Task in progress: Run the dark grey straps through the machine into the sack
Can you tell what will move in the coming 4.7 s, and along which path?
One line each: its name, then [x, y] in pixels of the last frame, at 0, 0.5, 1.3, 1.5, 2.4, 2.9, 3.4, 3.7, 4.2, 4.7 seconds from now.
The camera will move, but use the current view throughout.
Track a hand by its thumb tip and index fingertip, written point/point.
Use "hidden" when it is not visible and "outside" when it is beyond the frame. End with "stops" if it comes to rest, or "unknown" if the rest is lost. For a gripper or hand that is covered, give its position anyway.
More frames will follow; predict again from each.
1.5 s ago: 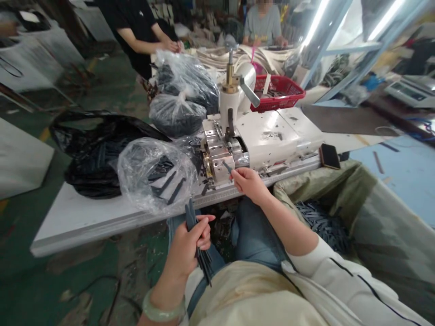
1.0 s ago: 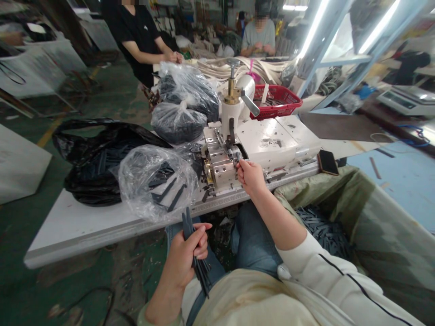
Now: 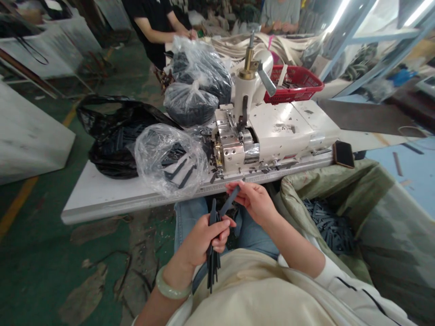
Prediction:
bunch of dark grey straps: [213, 244] [214, 233] [209, 232] [209, 232] [215, 249] [216, 241] [218, 241] [217, 242] [212, 237] [212, 237]
dark grey strap: [230, 200] [235, 193] [241, 144] [245, 144] hidden hidden hidden hidden hidden hidden
dark grey strap: hidden hidden hidden hidden [224, 206] [236, 195] [235, 194] [236, 184] [241, 143] [328, 181]
left hand: [232, 222]/[234, 225] [231, 211]/[226, 216] [223, 206]/[221, 213] [224, 206]/[222, 213] [234, 217]/[230, 223] [229, 209]/[228, 216] [232, 211]/[234, 216] [231, 211]/[235, 215] [226, 207]/[229, 211] [226, 207]/[230, 211]
right hand: [240, 183]/[232, 188] [240, 188]/[232, 189] [242, 146]/[242, 150] [245, 141]/[246, 148] [232, 186]/[228, 194] [244, 186]/[237, 185] [234, 189]/[239, 195] [237, 181]/[233, 188] [242, 141]/[243, 150] [331, 178]/[321, 183]

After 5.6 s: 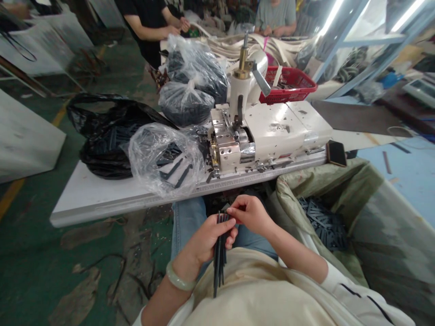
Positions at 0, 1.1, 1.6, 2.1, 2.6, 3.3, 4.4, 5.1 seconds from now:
bunch of dark grey straps: [220, 249] [209, 245] [206, 243] [204, 247] [205, 246] [208, 242] [216, 217] [208, 215]
dark grey strap: [225, 211] [231, 186] [229, 184] [222, 194] [226, 193] [236, 150] hidden hidden
left hand: [238, 221]/[238, 226] [227, 213]/[231, 217] [222, 208]/[227, 212] [220, 209]/[223, 216] [222, 209]/[228, 213] [223, 207]/[225, 210] [221, 190]/[221, 192] [208, 195]/[213, 203]
right hand: [226, 209]/[232, 214] [235, 174]/[225, 183] [230, 174]/[222, 183] [220, 191]/[221, 197] [224, 187]/[230, 195] [235, 145]/[237, 155] [225, 242]/[216, 224] [227, 218]/[219, 233]

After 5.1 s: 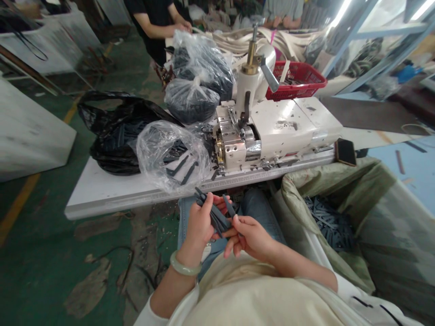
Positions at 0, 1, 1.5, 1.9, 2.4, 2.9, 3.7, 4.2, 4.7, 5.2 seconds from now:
bunch of dark grey straps: [213, 212] [208, 213] [208, 211] [204, 210] [202, 212] [216, 212] [230, 220] [216, 216] stops
dark grey strap: [231, 211] [231, 220] [227, 220] [244, 157] [248, 143] [267, 165] hidden hidden hidden hidden
left hand: [213, 192]/[218, 200] [224, 198]/[220, 204] [222, 197]/[224, 199] [216, 193]/[218, 197] [214, 194]/[215, 198] [225, 196]/[229, 194] [236, 213]/[242, 197] [228, 202]/[229, 198] [230, 201]/[232, 200] [234, 201]/[235, 203]
right hand: [232, 216]/[224, 229] [230, 217]/[230, 230] [228, 218]/[218, 224] [246, 157]/[246, 168] [247, 140]/[250, 148] [266, 162]/[262, 161] [337, 200]/[346, 199] [240, 222]/[237, 234] [245, 219]/[247, 226] [244, 206]/[233, 225]

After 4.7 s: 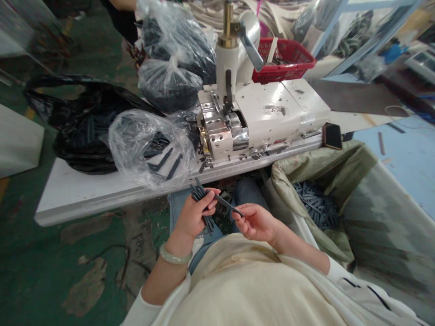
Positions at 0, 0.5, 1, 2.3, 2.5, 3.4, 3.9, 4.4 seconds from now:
bunch of dark grey straps: [203, 206] [204, 208] [197, 206] [213, 209] [213, 211] [207, 227] [205, 218] [199, 219]
dark grey strap: [228, 206] [229, 210] [232, 145] [267, 173] [276, 176] hidden hidden hidden
dark grey strap: hidden hidden hidden hidden hidden [231, 194] [228, 186] [225, 185]
left hand: [216, 195]/[219, 193] [220, 194]/[222, 196] [204, 188]/[213, 194] [222, 194]/[226, 190] [223, 198]/[229, 192] [222, 211]/[229, 207] [222, 205]/[218, 204] [215, 202]/[217, 204]
right hand: [234, 211]/[236, 218] [233, 198]/[222, 217] [231, 143]/[231, 154] [274, 179]/[269, 174] [287, 184]/[283, 178] [236, 175]/[229, 181] [234, 185]/[230, 182] [229, 184]/[223, 183]

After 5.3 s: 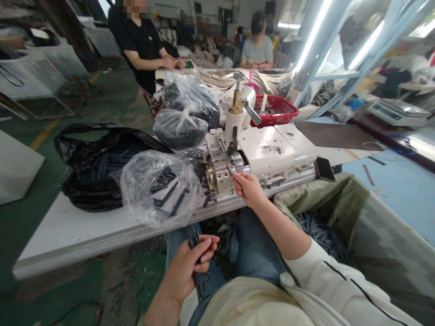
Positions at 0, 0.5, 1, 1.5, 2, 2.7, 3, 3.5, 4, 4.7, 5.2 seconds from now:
bunch of dark grey straps: [196, 263] [197, 266] [211, 263] [223, 273] [215, 266] [209, 255] [205, 254] [197, 255] [202, 255] [213, 258] [208, 256]
dark grey strap: [232, 174] [239, 166] hidden hidden hidden hidden hidden hidden hidden hidden hidden
dark grey strap: hidden hidden hidden hidden [236, 229] [237, 232] [230, 221] [236, 169] [264, 170] hidden hidden
left hand: [213, 240]/[217, 241] [213, 242]/[216, 242] [222, 246]/[226, 230] [234, 262]/[237, 243] [230, 245]/[235, 240] [226, 237]/[224, 228] [218, 232]/[218, 226] [209, 231]/[210, 228] [216, 234]/[217, 225] [227, 239]/[227, 225] [222, 234]/[222, 234]
right hand: [233, 172]/[234, 182] [239, 165]/[240, 174] [320, 198]/[335, 197] [226, 238]/[222, 238] [248, 212]/[243, 211] [243, 243]/[240, 218] [234, 222]/[232, 227] [236, 167]/[239, 175] [268, 170]/[263, 179] [226, 267]/[233, 278] [234, 249]/[228, 269]

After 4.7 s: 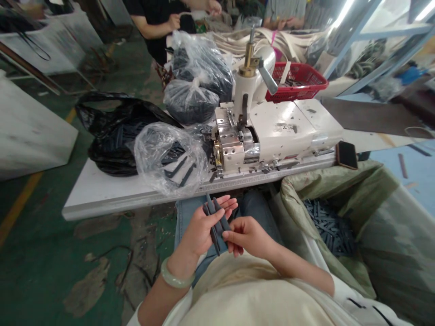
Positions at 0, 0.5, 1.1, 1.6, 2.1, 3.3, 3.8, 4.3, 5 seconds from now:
bunch of dark grey straps: [213, 225] [208, 222] [205, 221] [204, 222] [217, 224] [210, 238] [204, 233] [207, 232] [213, 225]
dark grey strap: [222, 217] [228, 222] [246, 152] [255, 151] hidden hidden hidden hidden hidden
dark grey strap: hidden hidden hidden hidden hidden [241, 189] [240, 142] [270, 146] hidden
left hand: [227, 210]/[229, 198] [223, 205]/[223, 205] [215, 202]/[220, 200] [214, 202]/[219, 200] [227, 220]/[236, 201] [231, 220]/[235, 220] [220, 213]/[225, 215] [216, 207]/[225, 207] [223, 215]/[222, 192]
right hand: [223, 233]/[230, 244] [233, 219]/[226, 236] [244, 146]/[243, 155] [255, 140]/[253, 150] [315, 192]/[318, 190] [241, 182]/[238, 189] [238, 141]/[241, 151] [274, 142]/[269, 154] [216, 229]/[218, 244]

